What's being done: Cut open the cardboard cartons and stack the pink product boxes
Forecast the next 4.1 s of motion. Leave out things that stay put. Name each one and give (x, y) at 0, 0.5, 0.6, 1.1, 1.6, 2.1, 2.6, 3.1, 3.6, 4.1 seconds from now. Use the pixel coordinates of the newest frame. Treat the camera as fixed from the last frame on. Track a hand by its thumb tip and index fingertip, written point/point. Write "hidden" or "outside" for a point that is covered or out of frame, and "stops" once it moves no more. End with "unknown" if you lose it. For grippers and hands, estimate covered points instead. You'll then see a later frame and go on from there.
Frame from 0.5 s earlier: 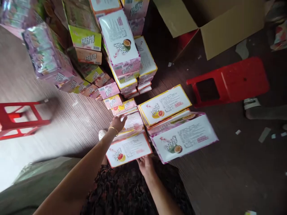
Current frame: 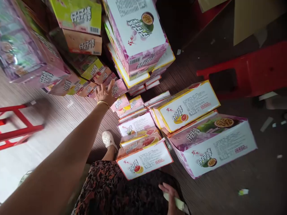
small pale-handled knife: (176, 202) (169, 186) (173, 179) (129, 150) (134, 153) (132, 147) (136, 152) (145, 158) (137, 151) (144, 152)
pink passion fruit box: (115, 90) (113, 125) (131, 134) (136, 127) (139, 126) (135, 125) (135, 125) hidden hidden hidden
yellow and pink grapefruit box: (130, 106) (130, 106) (130, 106) (130, 106) (130, 106) (133, 103) (116, 114) (137, 133) (134, 134) (134, 134)
yellow and pink grapefruit box: (120, 103) (120, 103) (120, 103) (120, 103) (120, 103) (120, 103) (120, 103) (120, 103) (115, 92) hidden
left hand: (120, 97)/(113, 79) (105, 148)/(94, 126) (117, 150)/(121, 137) (113, 140)/(122, 144) (133, 127)/(134, 115) (129, 111)/(129, 102) (106, 127)/(114, 110) (126, 138)/(130, 126) (120, 102)/(117, 87) unknown
right hand: (170, 187)/(162, 184) (162, 174)/(156, 163) (166, 167)/(160, 154) (131, 141)/(129, 130) (135, 142)/(132, 134) (133, 139)/(135, 130) (134, 142)/(133, 133) (143, 148)/(143, 134) (140, 141)/(137, 134) (145, 142)/(142, 135)

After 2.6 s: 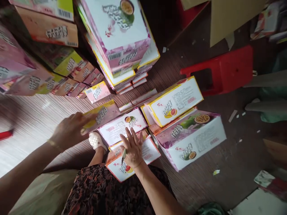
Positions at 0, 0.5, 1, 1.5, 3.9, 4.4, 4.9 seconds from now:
small pale-handled knife: (124, 155) (132, 161) (125, 153) (132, 154) hidden hidden (204, 202)
yellow and pink grapefruit box: (100, 116) (124, 136) (121, 136) (121, 136) hidden hidden hidden
yellow and pink grapefruit box: (97, 92) (97, 92) (99, 92) hidden hidden hidden (130, 142)
green and pink guava box: hidden hidden hidden hidden hidden (146, 141) (194, 178)
left hand: (89, 131)/(98, 112) (113, 142)/(116, 128) (105, 102)/(101, 86) unknown
right hand: (121, 144)/(120, 135) (130, 150)/(130, 137) (128, 142)/(124, 136) (132, 144)/(129, 137) unknown

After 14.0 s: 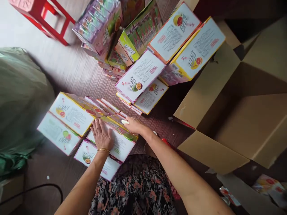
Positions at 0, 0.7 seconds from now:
small pale-handled knife: (125, 122) (138, 139)
right hand: (124, 124)/(124, 125) (137, 135)/(142, 140)

